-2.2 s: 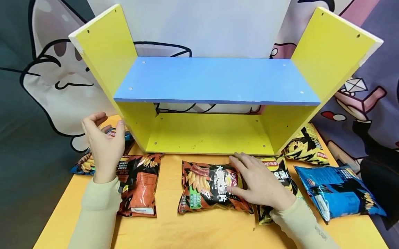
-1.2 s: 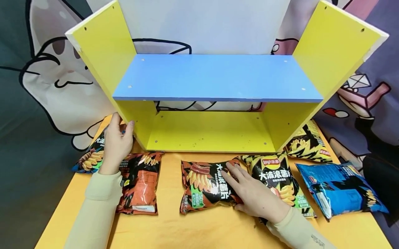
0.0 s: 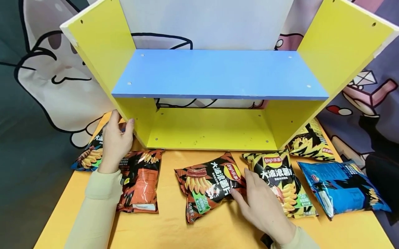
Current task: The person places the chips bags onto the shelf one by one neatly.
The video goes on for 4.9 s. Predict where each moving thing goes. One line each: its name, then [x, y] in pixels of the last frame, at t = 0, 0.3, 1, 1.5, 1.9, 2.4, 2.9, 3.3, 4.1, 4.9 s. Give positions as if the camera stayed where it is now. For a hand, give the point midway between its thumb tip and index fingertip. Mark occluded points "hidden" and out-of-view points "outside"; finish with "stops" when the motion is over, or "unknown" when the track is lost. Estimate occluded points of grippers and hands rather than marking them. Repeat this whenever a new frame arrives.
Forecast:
red and black chips bag: [211, 185] [211, 185] [208, 185] [209, 185] [213, 180] [225, 158] [227, 164] [228, 164] [229, 161] [261, 146]
right hand: [239, 179] [236, 174] [227, 181] [228, 183] [231, 170] [242, 155] [239, 157] [230, 171] [235, 170] [270, 154]

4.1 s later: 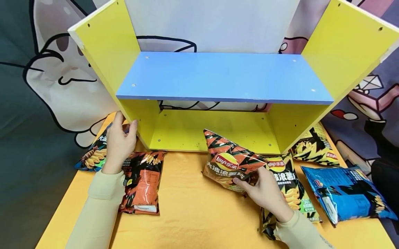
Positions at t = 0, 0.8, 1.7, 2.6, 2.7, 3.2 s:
red and black chips bag: [231, 165] [264, 150] [330, 65] [277, 63] [278, 63] [273, 65]
right hand: [237, 174] [272, 158] [358, 71] [313, 47] [310, 47] [263, 60]

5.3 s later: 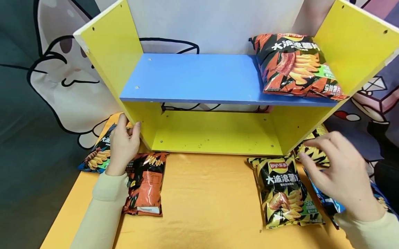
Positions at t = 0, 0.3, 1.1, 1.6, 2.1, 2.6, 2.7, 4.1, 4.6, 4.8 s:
yellow and black chips bag: [284, 192] [284, 192] [276, 190] [265, 191] [243, 190] [234, 190] [235, 190] [228, 190] stops
right hand: [305, 149] [293, 169] [284, 179] [275, 180] [249, 176] [244, 177] [246, 179] [240, 183] [239, 180] [236, 184]

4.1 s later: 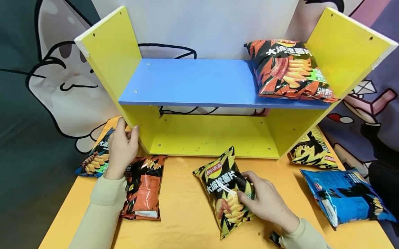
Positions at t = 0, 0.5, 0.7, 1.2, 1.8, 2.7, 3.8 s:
yellow and black chips bag: [226, 192] [224, 193] [224, 193] [222, 194] [220, 191] [224, 148] [227, 50]
right hand: [238, 185] [237, 182] [234, 186] [230, 188] [228, 188] [237, 149] [237, 41]

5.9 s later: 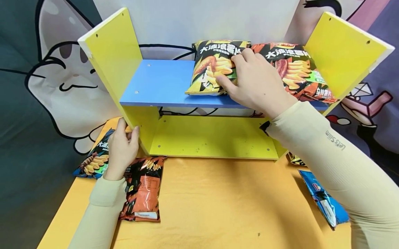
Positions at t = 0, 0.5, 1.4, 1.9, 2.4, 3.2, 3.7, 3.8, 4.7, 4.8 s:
blue chips bag: [325, 200] [325, 200] [325, 200] [325, 200] [325, 200] [330, 194] [324, 198] [320, 199] [300, 188] [299, 188]
right hand: [226, 68] [233, 70] [264, 131] [299, 164] [329, 181] [356, 184] [347, 186] [342, 186] [313, 169] [310, 160]

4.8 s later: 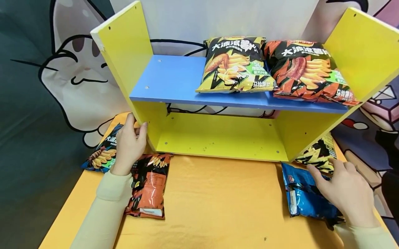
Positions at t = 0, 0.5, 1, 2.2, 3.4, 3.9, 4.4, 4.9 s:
left hand: [142, 119] [142, 119] [142, 119] [142, 131] [126, 185] [126, 183] [126, 184] [130, 186]
right hand: [323, 165] [314, 130] [311, 126] [312, 131] stops

